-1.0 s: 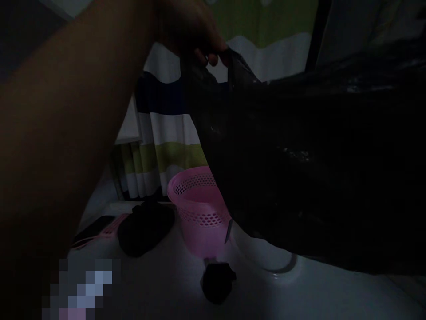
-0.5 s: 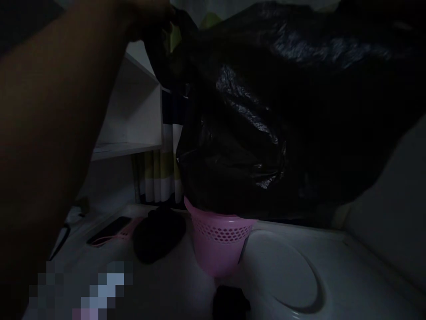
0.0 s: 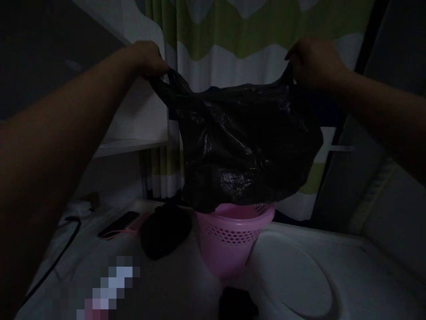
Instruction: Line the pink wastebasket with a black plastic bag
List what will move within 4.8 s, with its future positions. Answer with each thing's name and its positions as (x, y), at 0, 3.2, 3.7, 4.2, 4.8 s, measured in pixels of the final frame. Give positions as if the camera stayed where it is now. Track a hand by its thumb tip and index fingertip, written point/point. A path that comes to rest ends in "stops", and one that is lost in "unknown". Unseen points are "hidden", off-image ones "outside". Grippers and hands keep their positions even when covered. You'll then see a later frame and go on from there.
black plastic bag: (246, 147) (234, 195) (249, 199) (236, 198) (236, 205)
right hand: (286, 58)/(282, 61) (266, 225)/(265, 222) (269, 222)/(263, 214) unknown

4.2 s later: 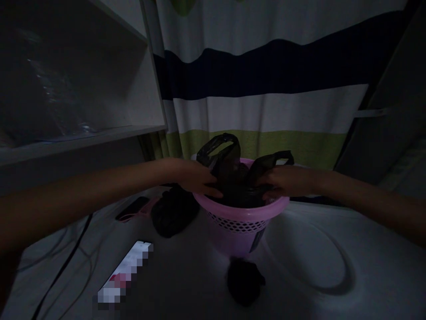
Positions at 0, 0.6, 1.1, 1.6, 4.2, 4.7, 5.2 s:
black plastic bag: (238, 180) (238, 188) (236, 191) (236, 195) hidden (237, 192) (237, 203)
left hand: (219, 195)/(211, 190) (198, 219)/(209, 218) (189, 211)/(192, 207) (160, 169)/(157, 193) unknown

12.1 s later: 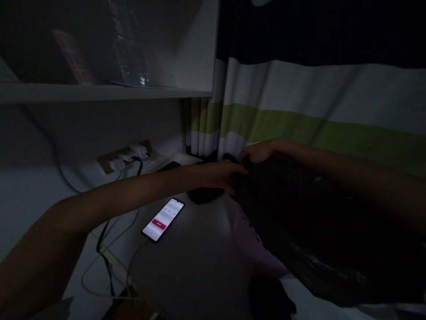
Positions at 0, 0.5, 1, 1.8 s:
black plastic bag: (323, 224) (317, 222) (303, 216) (307, 212)
left hand: (249, 174)/(251, 178) (246, 170)/(236, 166) (268, 230)/(286, 221) (276, 235)/(283, 226)
right hand: (240, 168)/(240, 167) (268, 155)/(251, 145) (359, 283)/(320, 227) (364, 289)/(329, 255)

